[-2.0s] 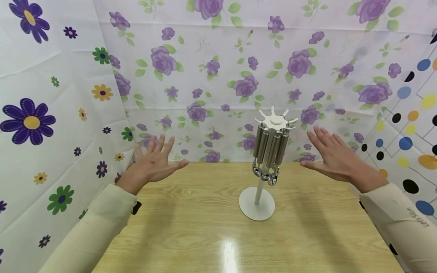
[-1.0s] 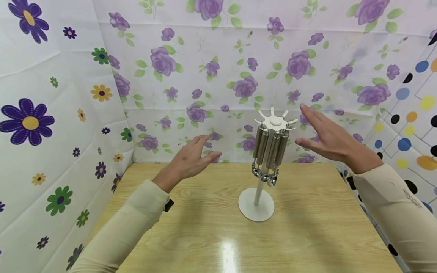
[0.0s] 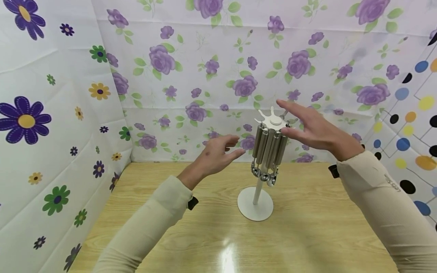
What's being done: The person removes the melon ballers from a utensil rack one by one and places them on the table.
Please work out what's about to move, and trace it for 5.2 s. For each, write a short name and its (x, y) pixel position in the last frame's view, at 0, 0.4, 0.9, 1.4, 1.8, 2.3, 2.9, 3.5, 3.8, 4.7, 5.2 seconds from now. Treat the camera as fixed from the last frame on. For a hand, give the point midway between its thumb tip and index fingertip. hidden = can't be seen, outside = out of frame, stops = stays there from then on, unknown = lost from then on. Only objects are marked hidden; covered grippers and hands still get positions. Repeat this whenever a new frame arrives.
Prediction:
steel melon baller with small oval scoop: (257, 146) (257, 146) (257, 146) (257, 146) (258, 144) (253, 142) (244, 144) (235, 155) (231, 161) (225, 174) (225, 181)
left hand: (240, 145) (246, 143) (252, 142) (255, 142) (257, 143) (251, 141) (242, 143) (234, 153) (229, 159) (225, 171) (225, 176)

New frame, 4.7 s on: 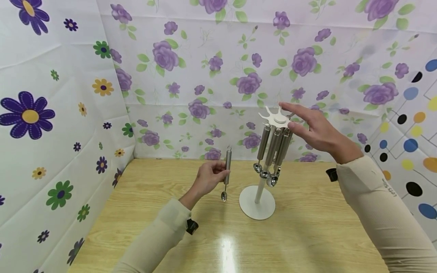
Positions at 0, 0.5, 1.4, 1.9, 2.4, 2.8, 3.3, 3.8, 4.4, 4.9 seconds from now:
steel melon baller with small oval scoop: (227, 173) (228, 180) (229, 189) (228, 195) (229, 203) (229, 206) stops
left hand: (227, 169) (227, 174) (228, 183) (227, 188) (228, 195) (229, 198) (226, 202) (227, 202) (227, 198) (234, 174)

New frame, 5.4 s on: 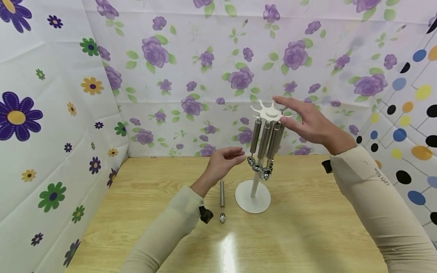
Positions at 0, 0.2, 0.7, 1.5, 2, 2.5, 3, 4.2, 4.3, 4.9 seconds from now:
steel melon baller with round scoop: (255, 140) (255, 140) (256, 140) (244, 139) (236, 147) (227, 155) (222, 165) (214, 184) (213, 186) (211, 197)
left hand: (240, 153) (245, 148) (254, 144) (243, 143) (235, 150) (227, 159) (222, 168) (215, 183) (214, 185) (211, 195)
right hand: (272, 109) (272, 109) (271, 108) (276, 109) (278, 110) (280, 110) (281, 112) (272, 108) (274, 109) (281, 110)

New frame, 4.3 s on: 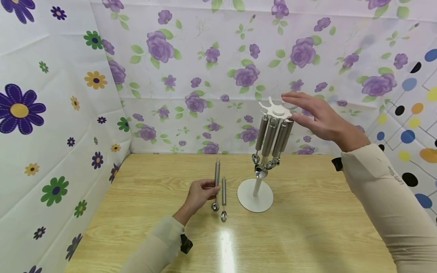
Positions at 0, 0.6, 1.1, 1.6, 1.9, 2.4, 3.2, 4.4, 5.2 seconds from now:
steel melon baller with round scoop: (216, 184) (215, 196) (214, 198) (214, 199) (214, 200) stops
left hand: (217, 184) (213, 193) (213, 194) (212, 195) (212, 197) (212, 196) (205, 183) (241, 150) (255, 136)
right hand: (281, 107) (289, 109) (289, 110) (289, 111) (290, 111) (290, 112) (288, 110) (274, 109) (275, 108)

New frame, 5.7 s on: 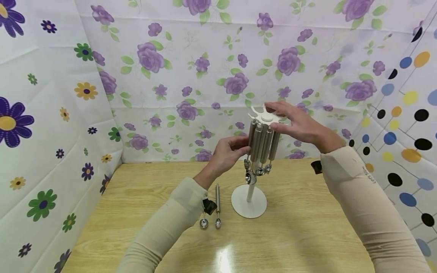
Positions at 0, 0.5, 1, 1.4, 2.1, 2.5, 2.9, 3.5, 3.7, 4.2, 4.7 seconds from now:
steel melon baller with round scoop: (251, 143) (244, 142) (240, 141) (232, 152) (217, 167) (209, 175) (200, 187) (194, 200) (193, 202) stops
left hand: (248, 143) (242, 144) (237, 143) (229, 151) (215, 166) (208, 174) (200, 184) (194, 195) (194, 197) (193, 201) (192, 201)

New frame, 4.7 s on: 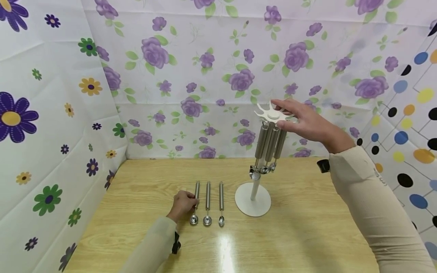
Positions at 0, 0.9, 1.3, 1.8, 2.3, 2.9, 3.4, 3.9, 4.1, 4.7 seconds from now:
steel melon baller with round scoop: (196, 203) (196, 224) stops
steel fruit scoop with long toothed head: (260, 149) (260, 149) (260, 149) (260, 149) (258, 148) (253, 148) (246, 155) (235, 167) (231, 173) (222, 179)
left hand: (196, 199) (228, 172) (240, 160) (255, 152) (255, 152) (249, 150) (243, 156) (233, 168) (229, 173) (221, 177)
right hand: (269, 112) (270, 112) (270, 112) (275, 109) (278, 112) (278, 112) (277, 113) (279, 118) (280, 117) (277, 114)

